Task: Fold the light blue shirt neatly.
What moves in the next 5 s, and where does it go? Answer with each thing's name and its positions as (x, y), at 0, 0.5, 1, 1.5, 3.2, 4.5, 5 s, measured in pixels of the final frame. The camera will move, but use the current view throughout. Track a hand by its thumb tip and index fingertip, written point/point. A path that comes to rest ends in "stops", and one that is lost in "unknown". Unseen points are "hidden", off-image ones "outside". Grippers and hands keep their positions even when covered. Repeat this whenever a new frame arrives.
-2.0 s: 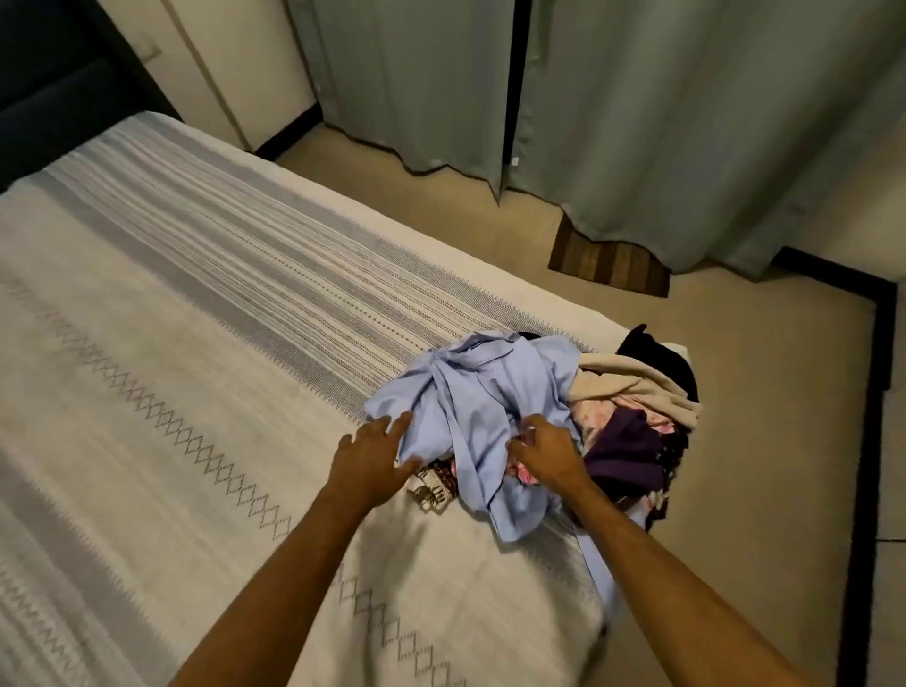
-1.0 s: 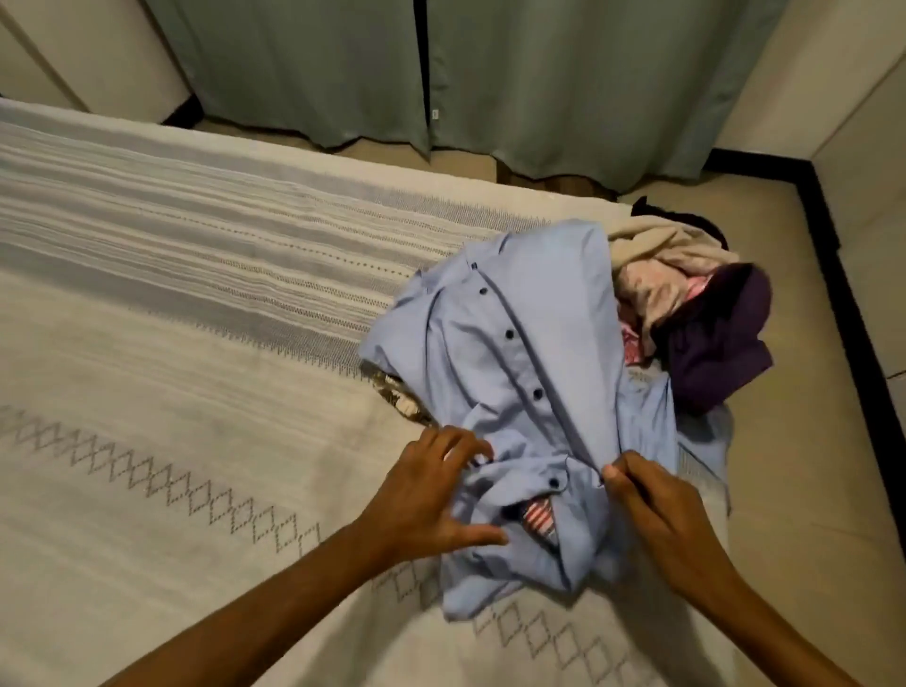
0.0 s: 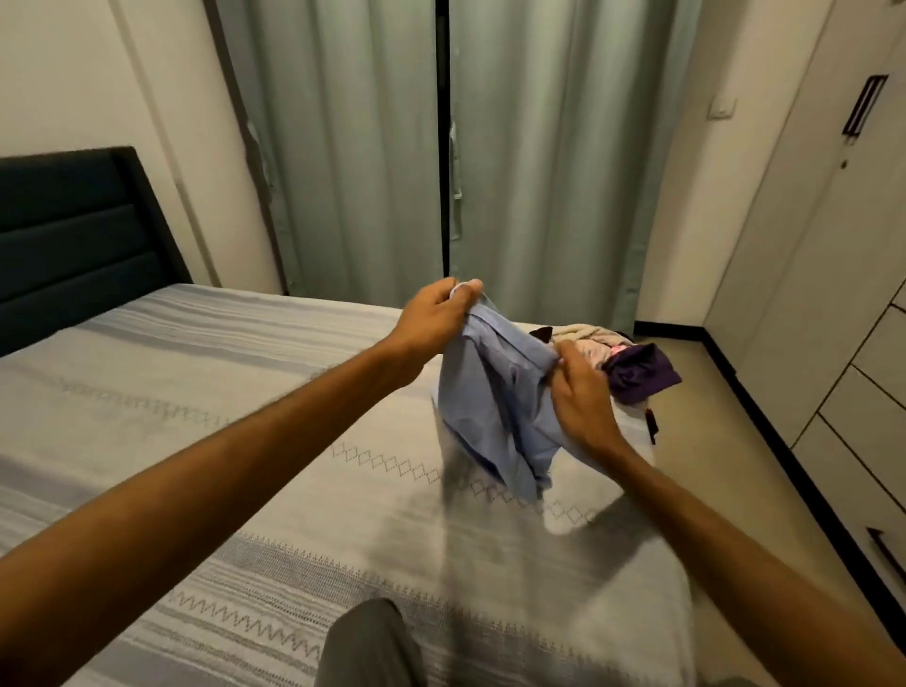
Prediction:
light blue shirt: (498, 397) (544, 408) (570, 399) (561, 423) (600, 416) (419, 509) (423, 529)
left hand: (477, 278)/(472, 307) (502, 288)/(508, 331) (500, 300)/(482, 328) (490, 345)/(460, 347) (447, 365)/(443, 383) (279, 546)/(266, 566) (277, 567)/(256, 548)
right hand: (557, 360)/(548, 363) (582, 338)/(585, 296) (640, 298)/(643, 289) (727, 335)/(725, 364) (539, 232)/(550, 235) (561, 624)/(552, 604) (562, 646)/(555, 611)

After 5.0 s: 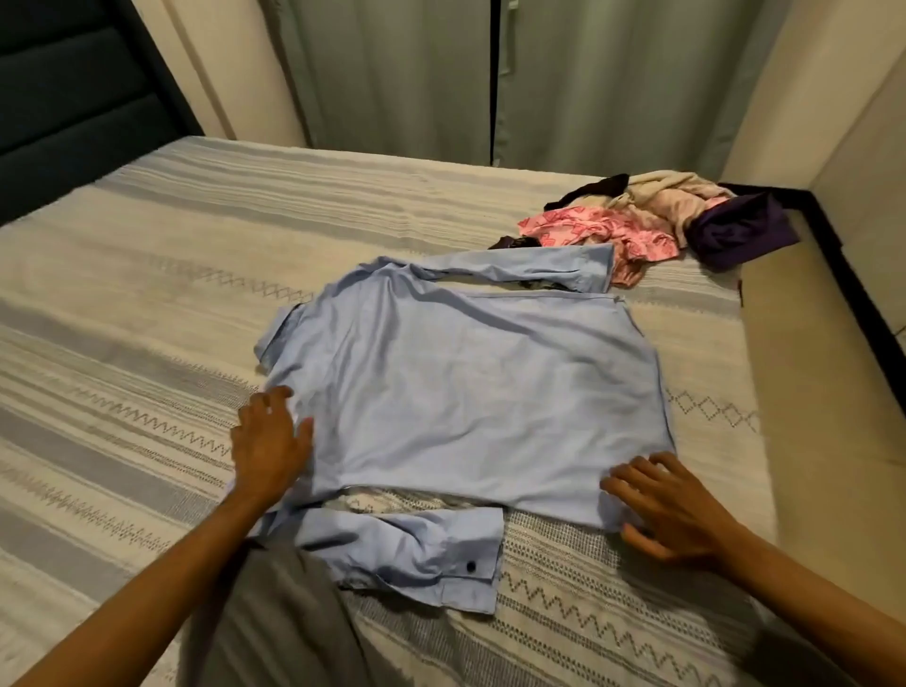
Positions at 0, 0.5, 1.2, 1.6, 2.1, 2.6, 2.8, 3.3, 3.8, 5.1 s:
light blue shirt: (467, 397) (475, 383) (484, 372) (488, 369) (477, 382) (470, 382) (467, 385) (481, 397) stops
left hand: (311, 427)/(288, 407) (470, 342)/(467, 323) (441, 282)/(443, 278) (439, 266)/(430, 268) (451, 295)/(451, 276) (554, 522)/(555, 490) (527, 527)/(544, 499) (506, 514)/(514, 494) (364, 486)/(365, 468) (260, 418)/(251, 439)
right hand: (622, 521)/(615, 486) (615, 308)/(636, 297) (615, 283)/(625, 284) (618, 283)/(622, 276) (614, 309)/(636, 299) (647, 502)/(652, 504) (638, 527)/(645, 522) (658, 535)/(668, 496) (668, 562)/(638, 528) (679, 436)/(689, 435)

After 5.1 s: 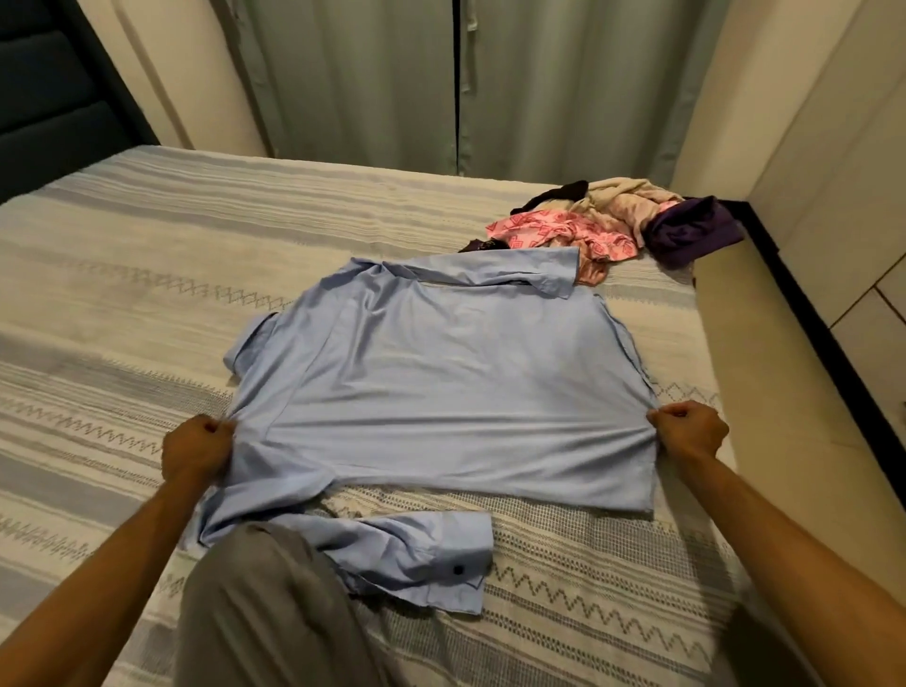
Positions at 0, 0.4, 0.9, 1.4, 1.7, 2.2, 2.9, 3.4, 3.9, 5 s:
light blue shirt: (453, 390) (447, 395) (447, 405) (452, 402) (449, 393) (456, 395) (441, 392) (445, 387) (453, 384) (448, 354)
left hand: (229, 424)/(219, 447) (251, 394)/(220, 388) (304, 316)/(278, 304) (293, 308)/(281, 315) (337, 285)/(312, 290) (329, 279)/(311, 276) (450, 510)/(462, 477) (354, 493)/(359, 473) (365, 474)/(364, 462) (390, 347)/(371, 359)
right hand: (648, 419)/(657, 418) (629, 369)/(644, 357) (609, 323)/(615, 329) (613, 306)/(627, 302) (591, 292)/(607, 296) (605, 288)/(617, 292) (620, 525)/(611, 503) (649, 517)/(642, 505) (651, 510)/(646, 515) (619, 364)/(630, 388)

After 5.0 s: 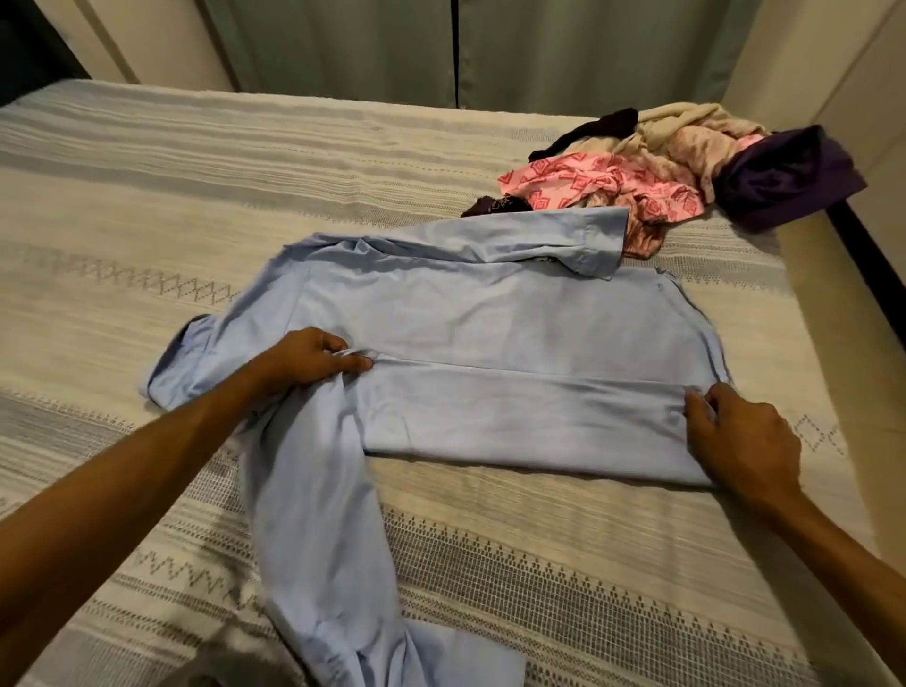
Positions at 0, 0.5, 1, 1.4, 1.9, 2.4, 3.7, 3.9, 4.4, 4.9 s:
light blue shirt: (453, 354) (456, 367) (429, 354) (436, 345) (443, 347) (468, 350) (460, 355) (460, 355) (432, 355) (448, 352)
left hand: (372, 361)/(347, 376) (182, 447)/(182, 393) (205, 378)/(213, 400) (212, 378)/(183, 409) (192, 374)/(178, 406) (211, 376)/(184, 361) (330, 376)/(321, 337) (307, 371)/(294, 327) (321, 382)/(316, 336) (324, 382)/(321, 342)
right hand: (700, 386)/(713, 418) outside/(354, 586) (334, 209)/(326, 253) (373, 327)/(385, 314) (409, 433)/(413, 412) (444, 450)/(435, 414) (685, 408)/(692, 366) (563, 357)/(584, 313) (332, 205)/(354, 201) (517, 295)/(507, 281)

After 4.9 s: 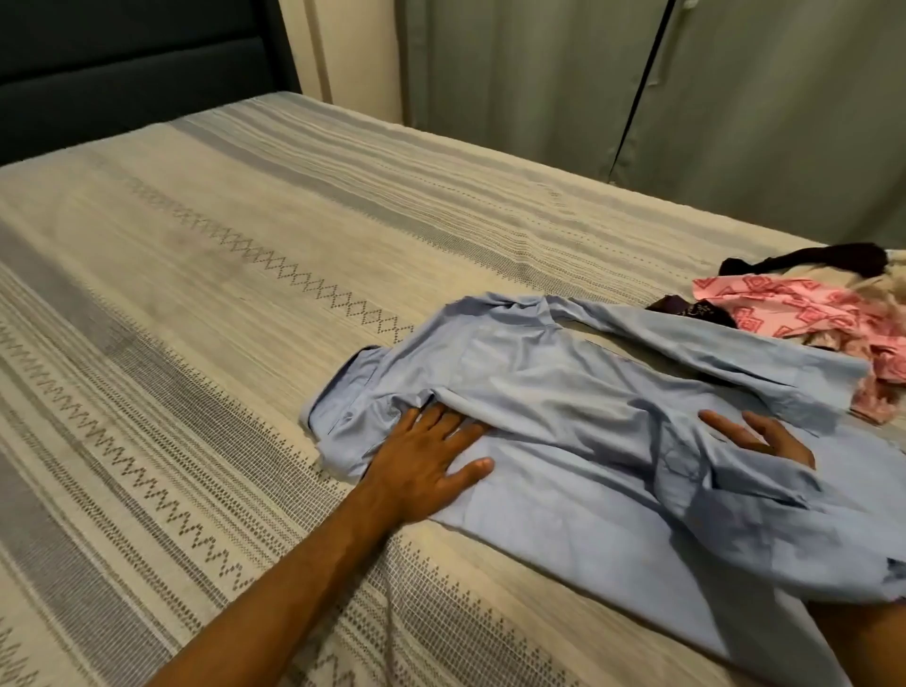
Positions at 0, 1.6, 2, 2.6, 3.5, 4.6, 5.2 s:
light blue shirt: (595, 453) (620, 473) hidden hidden (618, 481) (596, 456) (598, 458)
left hand: (486, 463)/(487, 413) (534, 484)/(556, 449) unknown
right hand: (733, 434)/(716, 410) (763, 415)/(785, 438) unknown

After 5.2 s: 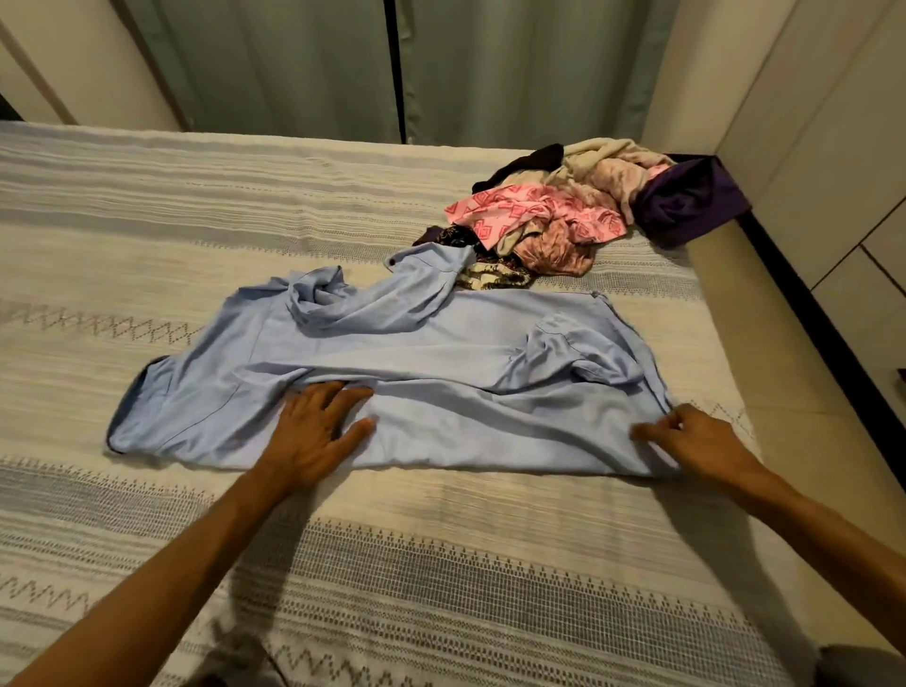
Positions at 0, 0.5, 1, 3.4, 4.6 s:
light blue shirt: (403, 375) (410, 376) (403, 379) (375, 370) (394, 372)
left hand: (370, 424)/(367, 391) (388, 430)/(375, 380) (390, 430)/(377, 381) (238, 334)/(236, 347) (302, 279)/(302, 291)
right hand: (628, 421)/(658, 447) (636, 391)/(660, 426) (638, 390)/(645, 381) (399, 262)/(406, 301) (404, 266)/(409, 272)

